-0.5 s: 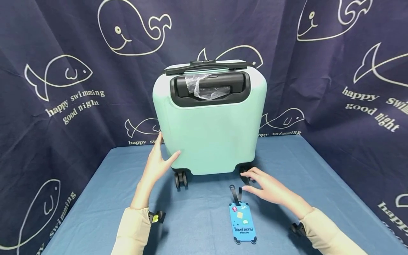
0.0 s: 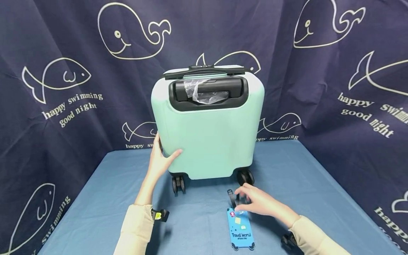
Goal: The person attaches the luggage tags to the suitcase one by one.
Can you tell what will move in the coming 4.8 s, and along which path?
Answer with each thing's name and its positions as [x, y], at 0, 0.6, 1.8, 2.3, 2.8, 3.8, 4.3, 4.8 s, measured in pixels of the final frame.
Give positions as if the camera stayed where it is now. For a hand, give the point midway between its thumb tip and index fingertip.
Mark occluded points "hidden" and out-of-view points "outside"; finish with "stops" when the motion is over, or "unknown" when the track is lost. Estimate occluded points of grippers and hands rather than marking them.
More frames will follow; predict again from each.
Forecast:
blue luggage tag with black strap: [240, 228] [239, 227] [239, 224] [239, 225] [238, 223] [242, 206] [246, 193] [245, 185]
right hand: [239, 202] [239, 211] [239, 207] [239, 205] [239, 202] [246, 190] [253, 179] [255, 169]

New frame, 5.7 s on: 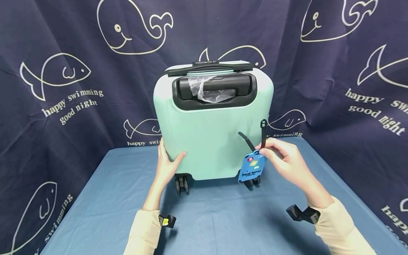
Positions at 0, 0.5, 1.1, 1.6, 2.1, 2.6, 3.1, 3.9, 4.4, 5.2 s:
blue luggage tag with black strap: [252, 166] [257, 160] [264, 143] [266, 130] [261, 115] [251, 101] [244, 95] [235, 93] [234, 90] [232, 84]
right hand: [263, 153] [268, 144] [277, 124] [278, 109] [275, 92] [265, 75] [253, 68] [235, 66] [229, 64] [219, 62]

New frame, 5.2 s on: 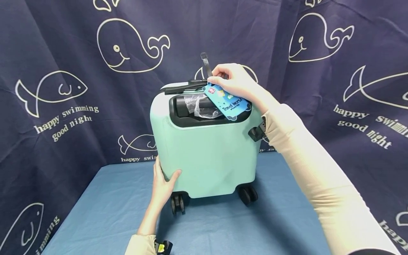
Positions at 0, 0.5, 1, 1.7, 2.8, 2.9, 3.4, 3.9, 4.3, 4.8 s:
left hand: [172, 162] [172, 162] [172, 163] [171, 162] [148, 120] [149, 117] [156, 96] [169, 79] [180, 71] [196, 62]

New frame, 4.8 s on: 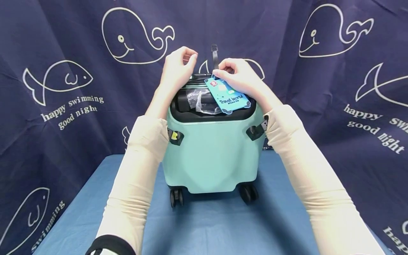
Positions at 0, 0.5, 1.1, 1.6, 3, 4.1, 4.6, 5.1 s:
left hand: [199, 54] [207, 60] [208, 75] [205, 74] [212, 70] [210, 62] [207, 61] [213, 72]

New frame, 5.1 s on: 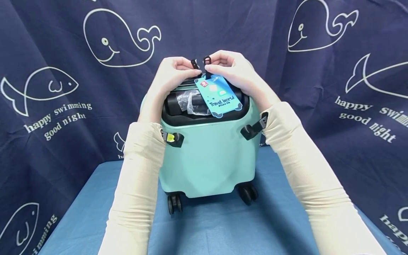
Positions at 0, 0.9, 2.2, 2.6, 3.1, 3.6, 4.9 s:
right hand: [210, 65] [210, 55] [209, 57] [208, 59] stops

